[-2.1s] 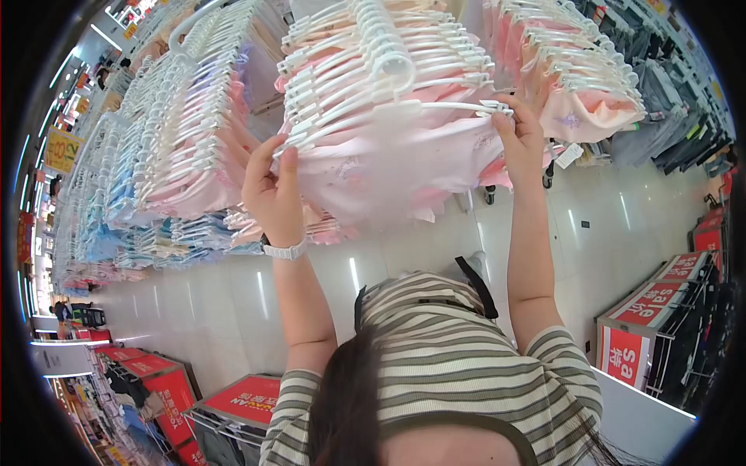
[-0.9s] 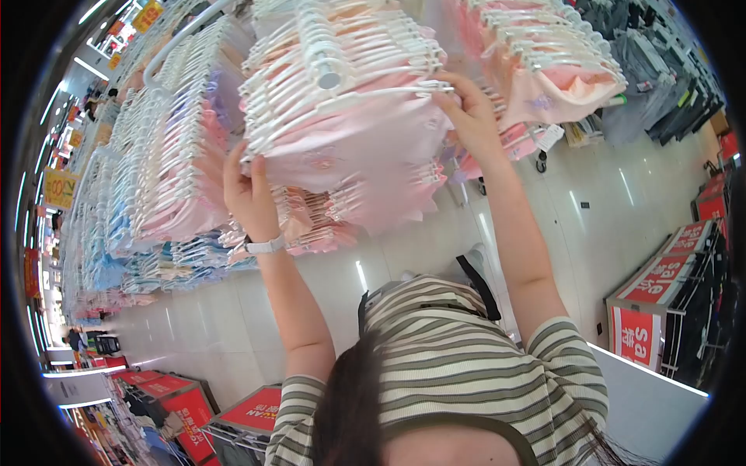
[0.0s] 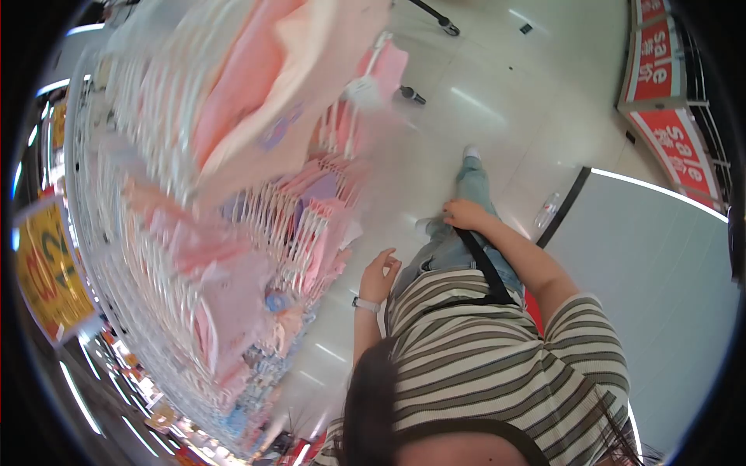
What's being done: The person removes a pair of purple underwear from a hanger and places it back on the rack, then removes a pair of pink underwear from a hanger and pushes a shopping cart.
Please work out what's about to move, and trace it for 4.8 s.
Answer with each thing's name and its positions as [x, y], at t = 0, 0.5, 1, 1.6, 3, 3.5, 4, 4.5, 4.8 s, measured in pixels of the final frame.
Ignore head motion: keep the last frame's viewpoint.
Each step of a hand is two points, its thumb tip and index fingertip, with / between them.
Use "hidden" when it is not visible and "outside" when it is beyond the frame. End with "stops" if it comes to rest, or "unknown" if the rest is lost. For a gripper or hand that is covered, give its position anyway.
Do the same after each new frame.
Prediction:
purple underwear: hidden hidden hidden hidden [424, 130] [360, 222] [393, 194] [519, 130] [563, 101]
white plastic clip hanger: hidden hidden hidden hidden [408, 155] [351, 208] [368, 196] [480, 136] [525, 95]
left hand: [396, 262]/[393, 250] [422, 221]/[419, 212] [429, 270]/[428, 271] [427, 259]/[428, 261] [388, 171]/[376, 148] [343, 221]/[339, 207] [335, 234]/[330, 217] [412, 171]/[397, 149] [457, 145]/[439, 120]
right hand: [447, 219]/[447, 209] [495, 122]/[494, 121] [398, 85]/[394, 81] [381, 89]/[375, 89] [464, 143]/[462, 135] [383, 219]/[367, 187] [325, 249]/[299, 229] [400, 189]/[384, 167] [448, 140]/[439, 124]

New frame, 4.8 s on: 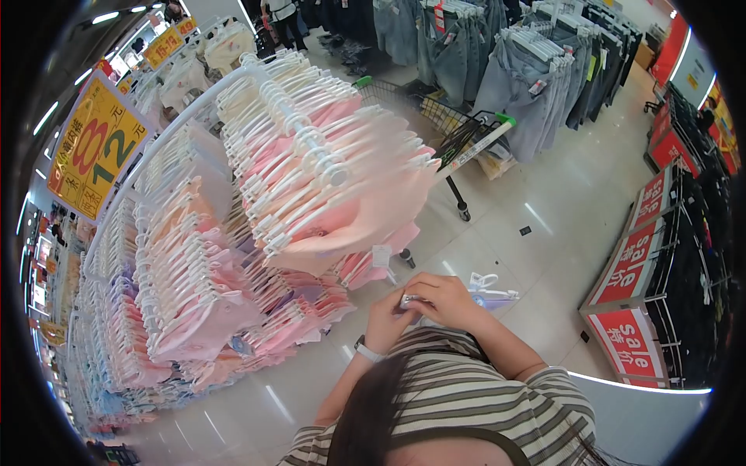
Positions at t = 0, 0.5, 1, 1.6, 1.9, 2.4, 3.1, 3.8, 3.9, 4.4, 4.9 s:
purple underwear: [487, 302] [504, 284] [462, 302] [462, 291] [449, 298] [433, 316] [450, 315] [442, 321] [439, 321] [431, 322] [382, 319]
white plastic clip hanger: [466, 294] [488, 280] [456, 265] [466, 275] [471, 269] [458, 272] [402, 369] [373, 337] [362, 313] [376, 309] [381, 298]
left hand: [417, 308]/[414, 291] [440, 300]/[430, 277] [436, 299]/[428, 283] [446, 309]/[444, 302] [432, 308]/[431, 301] [441, 318]/[432, 311] [443, 323]/[440, 312] [438, 319]/[433, 313] [439, 320]/[433, 312] [422, 318]/[419, 315] [372, 321]/[371, 314]
right hand: [413, 304]/[412, 294] [440, 288]/[440, 281] [457, 257]/[451, 246] [469, 301]/[452, 269] [464, 279]/[464, 243] [451, 278]/[448, 250] [441, 309]/[437, 288] [435, 320]/[429, 305] [434, 318]/[430, 302] [437, 305]/[437, 293] [435, 300]/[434, 290]

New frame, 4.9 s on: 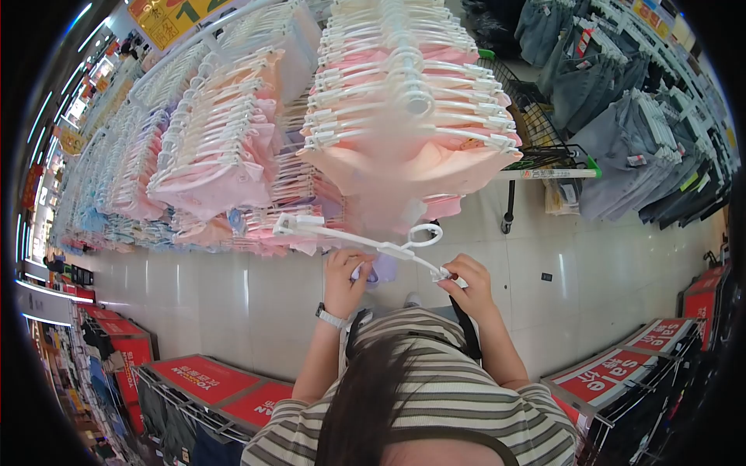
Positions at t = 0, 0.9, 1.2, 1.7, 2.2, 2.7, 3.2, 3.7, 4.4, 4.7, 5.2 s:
purple underwear: [379, 269] [348, 275] [336, 283] [339, 277] [366, 284] [354, 272] [352, 271] [358, 261] [364, 266] [359, 269] [355, 274]
white plastic clip hanger: [390, 249] [388, 255] [376, 266] [367, 274] [376, 270] [400, 267] [388, 266] [399, 251] [381, 275] stops
left hand: [368, 266]/[372, 259] [292, 252]/[313, 240] [279, 267]/[304, 248] [306, 256]/[319, 251] [355, 263]/[364, 264] [304, 250]/[334, 244] [332, 259]/[322, 237] [327, 271]/[328, 259] [367, 270]/[368, 261] [357, 267]/[360, 261] [358, 279]/[356, 269]
right hand: [438, 283]/[443, 273] [433, 289]/[434, 283] [429, 290]/[430, 284] [431, 262]/[433, 247] [371, 278]/[368, 256] [403, 261]/[393, 262] [388, 261]/[380, 257] [398, 245]/[394, 238] [386, 278]/[380, 264] [388, 280]/[384, 270] [384, 283]/[378, 270]

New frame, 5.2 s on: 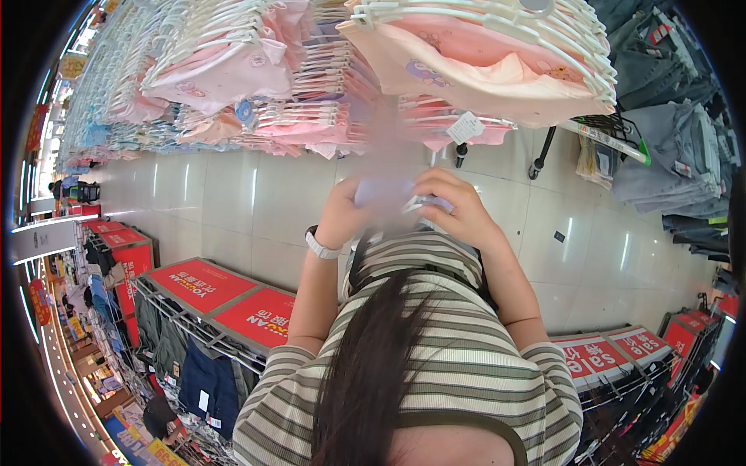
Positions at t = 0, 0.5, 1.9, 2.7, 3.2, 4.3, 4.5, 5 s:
purple underwear: [386, 192] [402, 196] [416, 193] [410, 189] [403, 183] [412, 205] [411, 210] [408, 211]
white plastic clip hanger: [415, 204] [422, 200] [429, 189] [443, 177] [446, 177] [430, 197] [425, 202] [423, 201]
left hand: [388, 198]/[387, 185] [394, 193]/[398, 173] [389, 181]/[388, 174] [403, 201]/[395, 194] [378, 168]/[380, 160] [398, 204]/[403, 197] [400, 209]/[404, 200] [404, 207]/[409, 198]
right hand: [420, 210]/[417, 193] [425, 206]/[423, 191] [437, 195]/[434, 181] [452, 181]/[447, 166] [454, 180]/[451, 168] [434, 205]/[433, 190] [429, 208]/[428, 196] [430, 215]/[430, 199]

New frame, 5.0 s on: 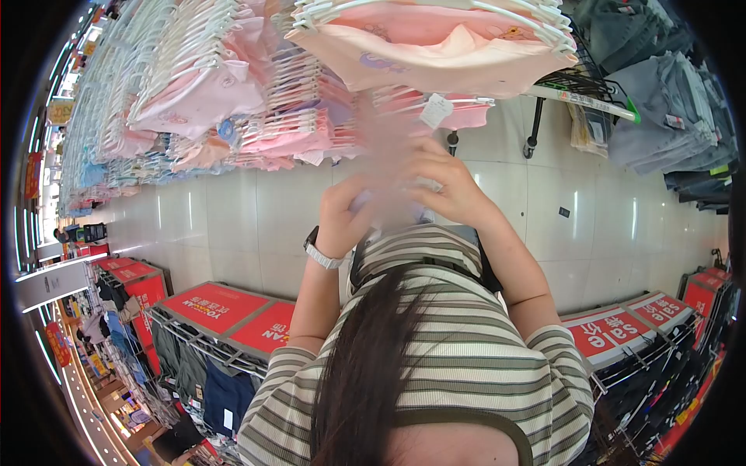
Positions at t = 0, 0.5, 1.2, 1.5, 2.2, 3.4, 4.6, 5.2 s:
purple underwear: [382, 198] [359, 193] [340, 188] [340, 189] [371, 180] [363, 220] [280, 232] [257, 236]
white plastic clip hanger: [396, 186] [415, 156] [394, 120] [366, 122] [361, 133] hidden hidden hidden
left hand: [380, 196]/[382, 186] [330, 173]/[329, 169] [281, 164]/[297, 158] [270, 175]/[281, 164] [278, 180]/[288, 175] [361, 218]/[360, 200] [273, 224]/[273, 217] [254, 236]/[255, 228]
right hand: [404, 199]/[401, 182] [503, 120]/[499, 105] [384, 197]/[374, 166] [388, 183]/[381, 166] [448, 153]/[448, 148] [382, 208]/[378, 203] [280, 223]/[273, 217] [258, 231]/[255, 226]

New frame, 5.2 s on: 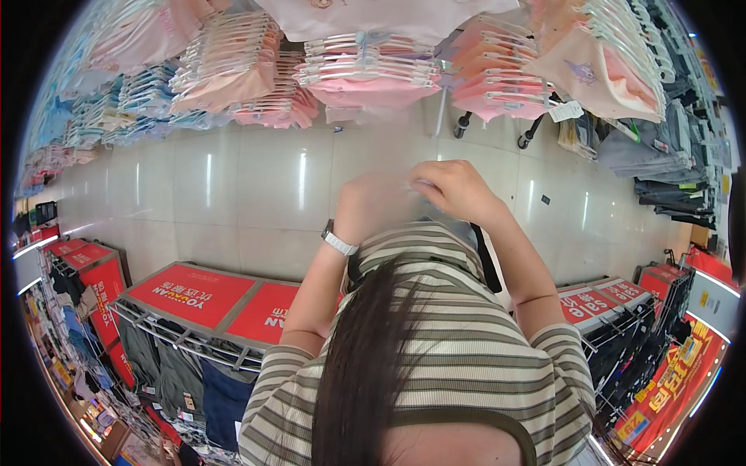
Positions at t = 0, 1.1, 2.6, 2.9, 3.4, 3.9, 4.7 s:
purple underwear: [410, 192] [411, 197] [457, 195] [483, 175] [488, 115] [440, 26] [372, 16]
white plastic clip hanger: hidden [399, 177] [462, 188] [485, 168] [463, 103] outside outside
left hand: [398, 193]/[399, 182] [345, 202]/[343, 189] [441, 191]/[442, 182] [467, 173]/[467, 167] [436, 112]/[444, 90] outside [272, 38]/[224, 22]
right hand: [420, 186]/[415, 179] [474, 179]/[466, 171] [485, 193]/[481, 186] [512, 174]/[509, 165] [546, 112]/[542, 102] outside [497, 84]/[505, 68]

